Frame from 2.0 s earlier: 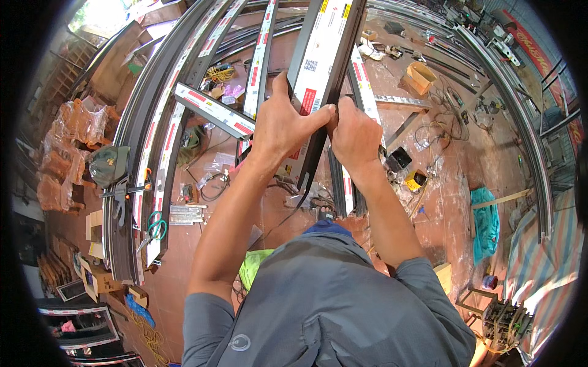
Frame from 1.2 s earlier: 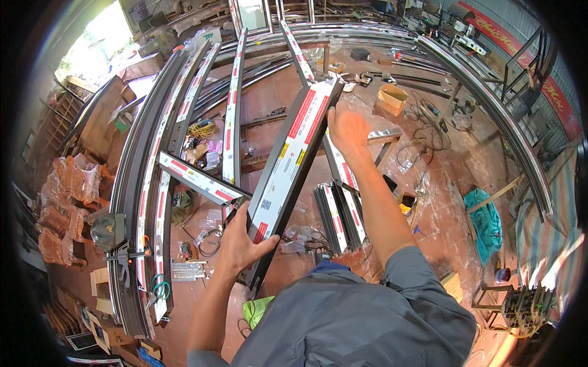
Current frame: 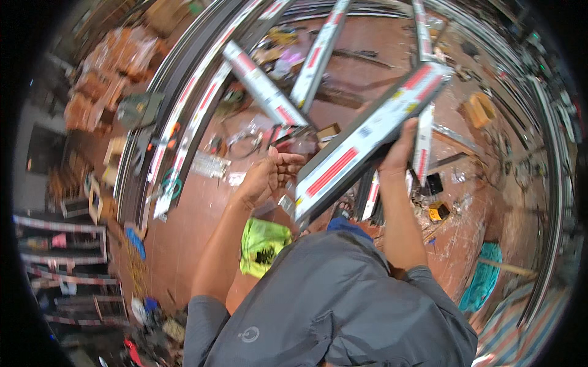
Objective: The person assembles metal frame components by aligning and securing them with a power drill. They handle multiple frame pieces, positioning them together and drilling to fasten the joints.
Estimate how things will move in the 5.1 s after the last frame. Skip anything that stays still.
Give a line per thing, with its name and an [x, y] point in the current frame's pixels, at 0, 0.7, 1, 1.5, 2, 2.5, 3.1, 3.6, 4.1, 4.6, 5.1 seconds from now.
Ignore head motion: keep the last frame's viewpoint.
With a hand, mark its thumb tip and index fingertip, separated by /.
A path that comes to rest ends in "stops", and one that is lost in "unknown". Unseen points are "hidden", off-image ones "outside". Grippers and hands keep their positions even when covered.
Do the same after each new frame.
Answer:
short mitred aluminium profile with corner brackets: [367, 136] [364, 137] [367, 138] [378, 135] [413, 119] [419, 127] [429, 117] stops
green-handled scissors: [168, 190] [168, 190] [168, 190] [168, 190] [168, 190] [168, 190] [168, 190] [162, 189] [212, 199] [434, 239] [389, 231]
black rubber seal strip: hidden [273, 219] [273, 221] [293, 212] [372, 179] [379, 182] [312, 201] [272, 218] [220, 239] [383, 188] [380, 185]
left hand: [275, 150]/[301, 164] [281, 223]/[280, 227] [279, 224]/[279, 227] [298, 215]/[296, 217] [379, 182]/[375, 187] [387, 184]/[383, 189] [395, 200]/[387, 182] [264, 227]/[263, 227] [283, 223]/[284, 220] [383, 190]/[384, 186] [384, 187]/[383, 187]
right hand: [424, 122]/[380, 103] [395, 129]/[362, 114] [393, 134]/[368, 121] [410, 129]/[386, 119] [432, 101]/[433, 104] [435, 113]/[431, 117] [458, 96]/[461, 96] [185, 206]/[171, 193] [235, 198]/[232, 202] [417, 259]/[412, 241] [380, 230]/[380, 233]

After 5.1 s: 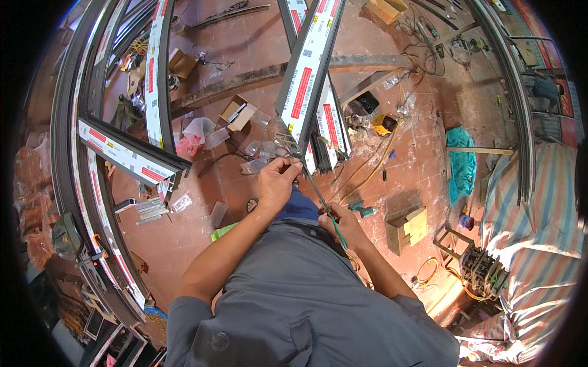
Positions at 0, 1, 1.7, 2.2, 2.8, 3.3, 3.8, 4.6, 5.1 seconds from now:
short mitred aluminium profile with corner brackets: [312, 50] [312, 50] [312, 50] [312, 50] [312, 50] [312, 50] [301, 11] [56, 175] [61, 174]
short mitred aluminium profile with white film: [129, 154] [129, 154] [129, 154] [129, 154] [129, 154] [129, 154] [124, 158] [148, 258] [166, 215]
green-handled scissors: [328, 212] [332, 212] [276, 190] [154, 278] [131, 301] stops
black rubber seal strip: [296, 161] [280, 174] [217, 298] [199, 284] [199, 284] [199, 284] [199, 284] [199, 284] hidden
left hand: [299, 164]/[299, 163] [282, 172]/[282, 173] [233, 307]/[227, 311] [159, 279]/[150, 258] [132, 292]/[132, 304] [126, 147]/[133, 144] [127, 152]/[127, 160] [173, 293]/[169, 284] [167, 263]/[161, 244]
right hand: [318, 218]/[321, 211] [325, 223]/[331, 218] [270, 219]/[276, 187] [176, 286]/[150, 275] [213, 233]/[205, 218] [308, 69]/[351, 48] [298, 68]/[316, 31] [75, 176]/[62, 167] [164, 65]/[170, 62]

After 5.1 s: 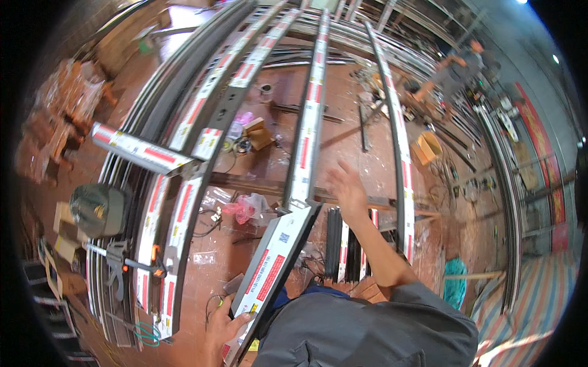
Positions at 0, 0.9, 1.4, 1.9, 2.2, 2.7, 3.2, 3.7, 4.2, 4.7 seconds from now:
short mitred aluminium profile with white film: [269, 275] [357, 279] [386, 274] [391, 270] [393, 269] [393, 268] [393, 270] [395, 272] [393, 269] [401, 270]
left hand: [249, 316]/[240, 297] [323, 281]/[310, 275] [366, 271]/[351, 267] [373, 265]/[355, 259] [371, 267]/[354, 264] [370, 263]/[354, 259] [372, 265]/[354, 263] [370, 267]/[353, 264] [367, 261]/[351, 259] [420, 238]/[426, 228]
right hand: [352, 170]/[338, 163] [401, 275]/[395, 268] [423, 270]/[419, 265] [426, 267]/[421, 265] [426, 264]/[421, 262] [426, 264]/[423, 262] [426, 263]/[422, 261] [428, 263]/[425, 262] [429, 263]/[424, 259] [422, 262]/[422, 260]

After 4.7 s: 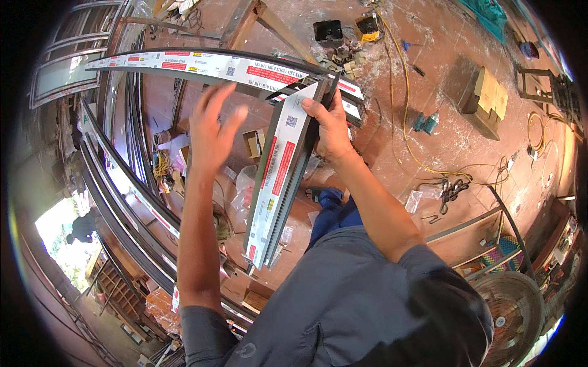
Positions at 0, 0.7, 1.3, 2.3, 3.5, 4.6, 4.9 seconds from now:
short mitred aluminium profile with white film: [281, 174] [282, 168] [282, 166] [285, 166] [285, 160] [283, 168] [281, 167]
left hand: [243, 109]/[233, 86] [281, 54]/[264, 59] [282, 54]/[265, 59] [295, 155]/[268, 102] [299, 155]/[272, 100] [298, 158]/[269, 104] [297, 156]/[267, 102]
right hand: [305, 102]/[316, 83] [300, 103]/[313, 84] [297, 104]/[310, 84] [327, 85]/[330, 90] [328, 75]/[327, 70] [323, 100]/[333, 93] [323, 92]/[334, 95]

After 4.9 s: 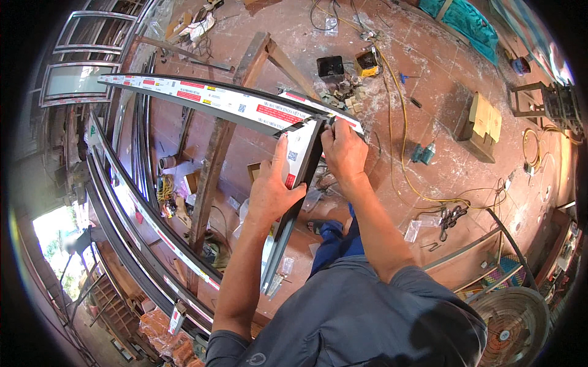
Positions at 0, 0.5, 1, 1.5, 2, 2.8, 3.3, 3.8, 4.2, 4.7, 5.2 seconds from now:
short mitred aluminium profile with white film: [288, 197] [287, 198] [284, 198] [283, 197] [278, 198] [284, 213] [285, 212] [268, 241] [270, 237] [263, 246] [253, 260]
long mitred aluminium profile with white film: [193, 94] [193, 94] [193, 94] [193, 95] [193, 94] [131, 139] stops
left hand: [302, 187]/[277, 137] [303, 187]/[278, 136] [284, 169]/[273, 135] [295, 94]/[275, 102] [297, 96]/[276, 102] [222, 298]/[229, 294] [257, 294]/[258, 285] [259, 291]/[259, 289] [260, 290]/[259, 288] [251, 294]/[246, 289] [239, 290]/[245, 287]
right hand: [327, 130]/[336, 133] [329, 129]/[336, 133] [301, 146]/[311, 133] [297, 150]/[312, 138] [291, 149]/[306, 138] [308, 127]/[297, 128] [306, 138]/[294, 140] [299, 148]/[291, 147] [304, 144]/[295, 141] [299, 162]/[312, 174] [203, 255]/[200, 234]

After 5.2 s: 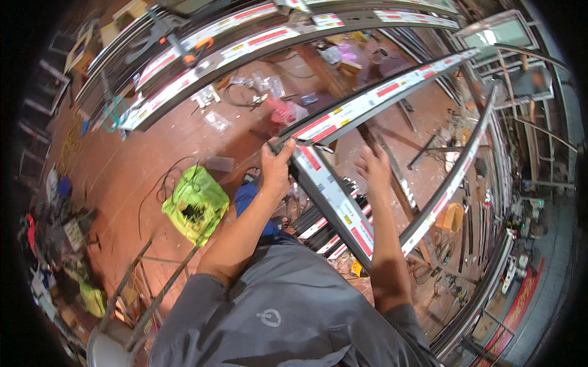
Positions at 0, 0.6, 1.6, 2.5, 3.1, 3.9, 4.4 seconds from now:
short mitred aluminium profile with white film: [333, 200] [336, 203] [339, 213] [342, 219] [347, 220] [350, 224] [352, 224]
long mitred aluminium profile with white film: [395, 87] [401, 80] [399, 82] [400, 88] [401, 87] [402, 88] [400, 101]
left hand: [289, 141]/[277, 138] [292, 148]/[282, 143] [264, 140]/[281, 148] [324, 139]/[319, 138] [322, 140]/[331, 110] [315, 136]/[344, 152] [315, 137]/[345, 149]
right hand: [366, 148]/[374, 144] [366, 89]/[386, 97] [314, 175]/[316, 173] [303, 175]/[290, 161] [311, 178]/[297, 161] [302, 179]/[292, 163] [304, 173]/[295, 162]

